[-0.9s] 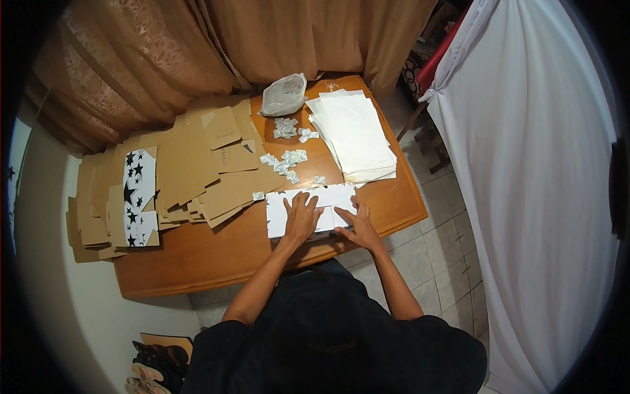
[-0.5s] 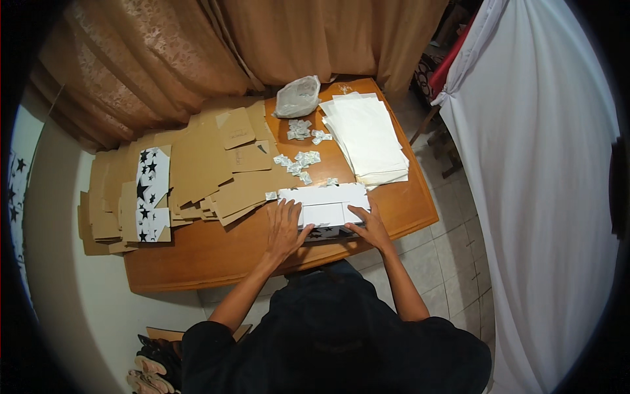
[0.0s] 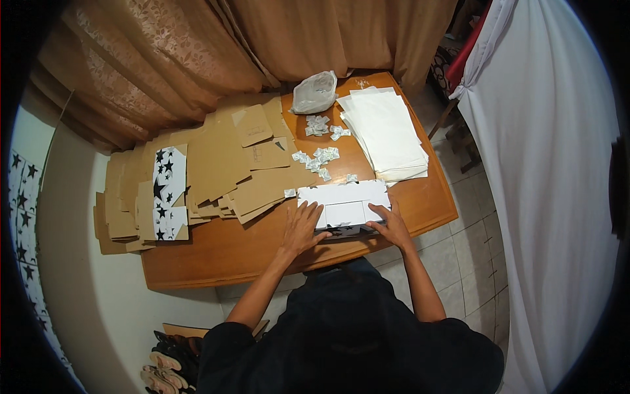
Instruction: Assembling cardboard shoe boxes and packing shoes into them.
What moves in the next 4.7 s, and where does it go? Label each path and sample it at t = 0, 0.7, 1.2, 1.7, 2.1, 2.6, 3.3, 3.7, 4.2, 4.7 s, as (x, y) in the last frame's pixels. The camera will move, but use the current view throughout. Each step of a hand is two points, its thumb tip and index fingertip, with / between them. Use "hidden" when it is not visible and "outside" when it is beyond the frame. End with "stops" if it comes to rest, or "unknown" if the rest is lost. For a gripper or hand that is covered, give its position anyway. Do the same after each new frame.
white shoe box with black stars: (344, 208) (345, 209) (343, 209) (342, 208) (341, 204) (342, 170) (329, 180) (332, 196) (334, 208) (333, 197)
left hand: (330, 234)/(320, 207) (328, 238)/(326, 216) (328, 241)/(324, 217) (329, 237)/(320, 210) (328, 228)/(324, 203) (314, 196)/(307, 185) (285, 222)/(291, 217) (305, 222)/(277, 200) (307, 242)/(293, 225) (302, 218)/(278, 197)
right hand: (368, 225)/(372, 208) (370, 229)/(373, 210) (370, 231)/(372, 211) (369, 229)/(371, 209) (365, 227)/(386, 193) (343, 226)/(361, 210) (373, 215)/(378, 202) (378, 221)/(381, 210) (371, 235)/(380, 205) (373, 217)/(381, 193)

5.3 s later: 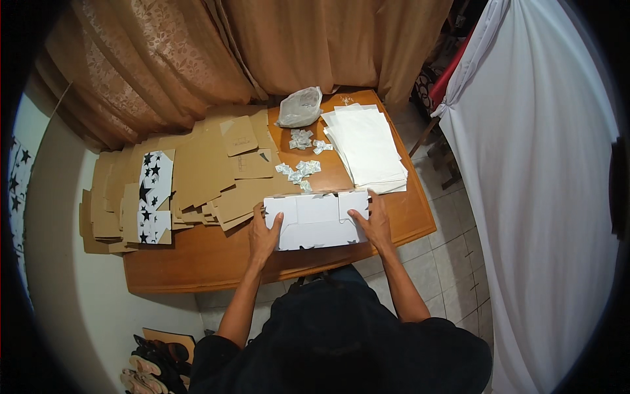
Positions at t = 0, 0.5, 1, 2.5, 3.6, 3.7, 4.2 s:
white shoe box with black stars: (316, 220) (316, 224) (315, 224) (325, 202) (321, 214) (316, 217) (313, 215)
left hand: (282, 216)/(263, 202) (290, 222)/(271, 203) (325, 248)/(328, 225) (282, 235)/(262, 214) (294, 251)/(280, 240) (294, 254)/(279, 239) (287, 246)/(278, 231)
right hand: (351, 211)/(366, 191) (346, 218)/(350, 198) (338, 222)/(348, 199) (362, 223)/(383, 188) (349, 243)/(365, 222) (345, 246)/(365, 221) (345, 231)/(355, 213)

